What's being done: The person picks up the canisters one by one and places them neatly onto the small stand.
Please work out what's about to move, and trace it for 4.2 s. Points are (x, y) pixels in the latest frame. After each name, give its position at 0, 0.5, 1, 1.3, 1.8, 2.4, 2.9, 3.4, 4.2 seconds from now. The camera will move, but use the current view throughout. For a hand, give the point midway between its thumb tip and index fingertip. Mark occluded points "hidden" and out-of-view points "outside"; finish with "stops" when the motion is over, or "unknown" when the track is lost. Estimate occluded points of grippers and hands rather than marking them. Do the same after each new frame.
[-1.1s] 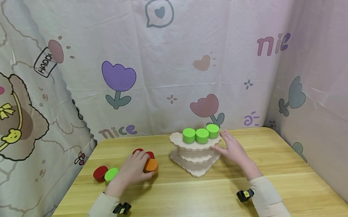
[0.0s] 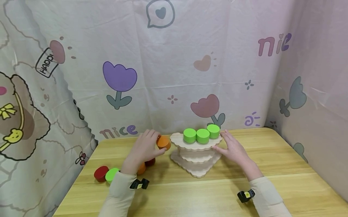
orange canister: (164, 143) (171, 136) (174, 132) (177, 132) stops
left hand: (159, 144) (166, 137) (171, 134) (173, 133) (175, 132) (171, 133) (160, 143) (145, 156) (113, 166)

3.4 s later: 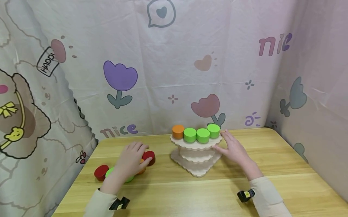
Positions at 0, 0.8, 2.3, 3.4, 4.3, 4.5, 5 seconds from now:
red canister: (101, 172) hidden (102, 171) (104, 169) (135, 163) (145, 162) (169, 161)
left hand: (145, 155) (113, 165) (96, 172) (98, 172) (131, 165) (140, 163) (165, 162)

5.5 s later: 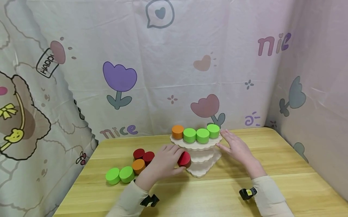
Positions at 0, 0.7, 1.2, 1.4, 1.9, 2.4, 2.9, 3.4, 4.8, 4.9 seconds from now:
red canister: (185, 160) (201, 161) (206, 159) (207, 158) (209, 155) (211, 153) (211, 152) (208, 152) stops
left hand: (182, 161) (197, 162) (202, 161) (203, 161) (206, 158) (207, 155) (207, 155) (202, 161) (146, 169) (142, 168)

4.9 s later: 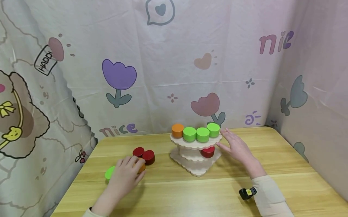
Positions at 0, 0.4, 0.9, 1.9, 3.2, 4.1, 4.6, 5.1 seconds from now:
green canister: (110, 174) (110, 174) (110, 174) (112, 174) (124, 171) (151, 162) (167, 158) (180, 157)
left hand: (141, 167) (126, 171) (115, 171) (110, 175) (121, 171) (149, 163) (165, 159) (178, 158)

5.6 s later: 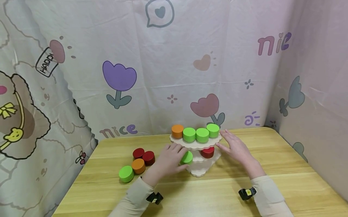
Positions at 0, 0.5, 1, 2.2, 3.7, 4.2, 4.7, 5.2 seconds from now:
green canister: (187, 158) (190, 157) (196, 156) stops
left hand: (185, 160) (188, 159) (192, 159) (191, 159) (141, 169) (129, 170) (124, 173) (123, 176)

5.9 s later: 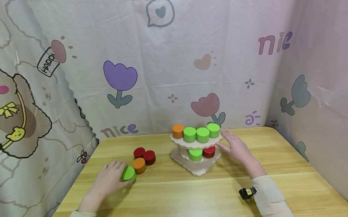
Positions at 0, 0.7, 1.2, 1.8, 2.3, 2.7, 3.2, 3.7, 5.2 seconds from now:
green canister: (129, 174) (144, 170) (157, 165) (169, 157) (176, 155) (180, 154) (182, 154) stops
left hand: (125, 176) (140, 172) (154, 166) (166, 159) (173, 156) (176, 155) (179, 156) (179, 155) (173, 153)

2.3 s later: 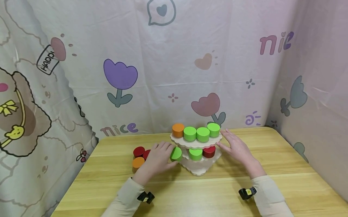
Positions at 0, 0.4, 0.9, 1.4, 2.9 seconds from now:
green canister: (176, 154) (180, 154) (182, 154) stops

